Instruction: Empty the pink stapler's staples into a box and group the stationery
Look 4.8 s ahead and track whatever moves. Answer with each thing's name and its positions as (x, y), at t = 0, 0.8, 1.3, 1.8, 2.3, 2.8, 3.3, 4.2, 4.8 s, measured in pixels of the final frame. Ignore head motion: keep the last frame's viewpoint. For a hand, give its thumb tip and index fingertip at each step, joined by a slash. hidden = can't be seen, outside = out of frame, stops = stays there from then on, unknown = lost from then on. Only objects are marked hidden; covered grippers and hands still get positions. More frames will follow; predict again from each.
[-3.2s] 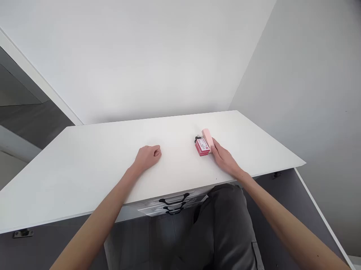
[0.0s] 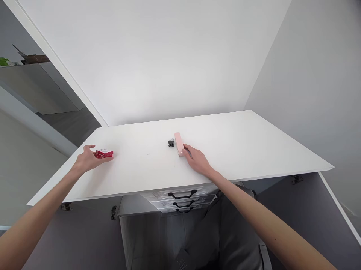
red and white staple box: (104, 151) (100, 163) stops
red and white staple box: (105, 156) (113, 150) stops
black binder clips: (171, 143) (171, 143) (171, 143) (164, 143) (119, 146) stops
left hand: (113, 157)/(94, 148) (111, 163)/(102, 154) (163, 154)/(162, 144) (163, 148)/(168, 141) (135, 150)/(125, 141) (143, 152)/(144, 145) (143, 152)/(147, 148) stops

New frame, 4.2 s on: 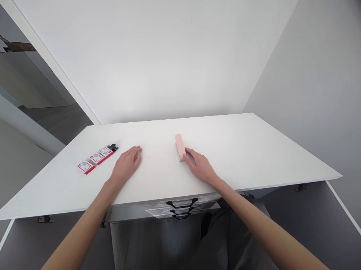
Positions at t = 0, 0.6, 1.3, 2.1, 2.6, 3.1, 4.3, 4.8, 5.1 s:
pink stapler: (180, 147) (180, 147) (179, 149) (180, 152) (179, 153) (183, 153) (184, 153) (182, 156) (182, 157)
strip of metal staples: hidden hidden hidden hidden hidden hidden (181, 159) (162, 151) (125, 155)
left hand: (139, 155)/(142, 151) (139, 155)/(143, 152) (139, 155)/(142, 151) (176, 153)/(177, 152) (175, 155)/(174, 156) (179, 159)/(178, 159) (182, 162)/(180, 162) (163, 152)/(160, 150) (125, 157)/(123, 153)

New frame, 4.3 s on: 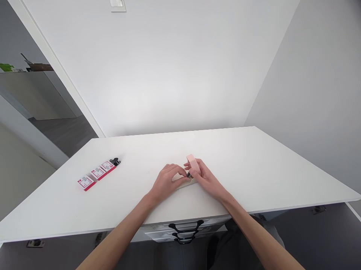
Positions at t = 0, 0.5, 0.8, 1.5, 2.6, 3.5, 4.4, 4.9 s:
pink stapler: (191, 169) (188, 172) (188, 173) (184, 175) (123, 162) stops
red and white staple box: (86, 182) (86, 182) (86, 182) (86, 182) (86, 182) (87, 186) (164, 196) (166, 192)
strip of metal staples: (187, 175) (168, 166) (130, 170) (129, 175) (123, 172) (146, 186) (173, 195) (177, 187)
left hand: (188, 178)/(186, 179) (168, 167)/(166, 165) (130, 172)/(128, 167) (129, 178)/(129, 173) (124, 175)/(119, 170) (94, 189)/(82, 181) (162, 204)/(159, 187) (163, 198)/(161, 183)
right hand: (191, 168)/(188, 165) (190, 170)/(187, 166) (190, 171)/(187, 167) (187, 178)/(183, 167) (130, 178)/(127, 165) (146, 187)/(147, 188) (173, 199)/(172, 199) (178, 189)/(179, 191)

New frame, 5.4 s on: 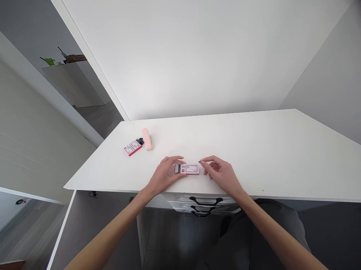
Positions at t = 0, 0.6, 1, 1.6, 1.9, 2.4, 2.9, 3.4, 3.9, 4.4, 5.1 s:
red and white staple box: (189, 170) (190, 175) (191, 175) (192, 175) (191, 175) (191, 176) (165, 168) (126, 162) stops
strip of metal staples: (200, 161) (182, 168) hidden hidden hidden hidden hidden hidden hidden hidden hidden
left hand: (187, 174)/(184, 159) (178, 166)/(179, 158) (179, 164)/(179, 159) (183, 168)/(181, 160) (180, 165)/(182, 161) (184, 170)/(186, 164) (164, 172)/(162, 165) (125, 167)/(123, 157) (148, 178)/(137, 182) (175, 174)/(160, 177) (170, 175)/(158, 176)
right hand: (201, 162)/(201, 164) (185, 171)/(183, 172) (197, 180)/(195, 172) (198, 181)/(195, 173) (198, 180)/(196, 173) (198, 181)/(196, 173) (204, 170)/(202, 168) (205, 170)/(204, 169) (208, 168)/(207, 169) (209, 167)/(207, 169) (211, 166)/(208, 168)

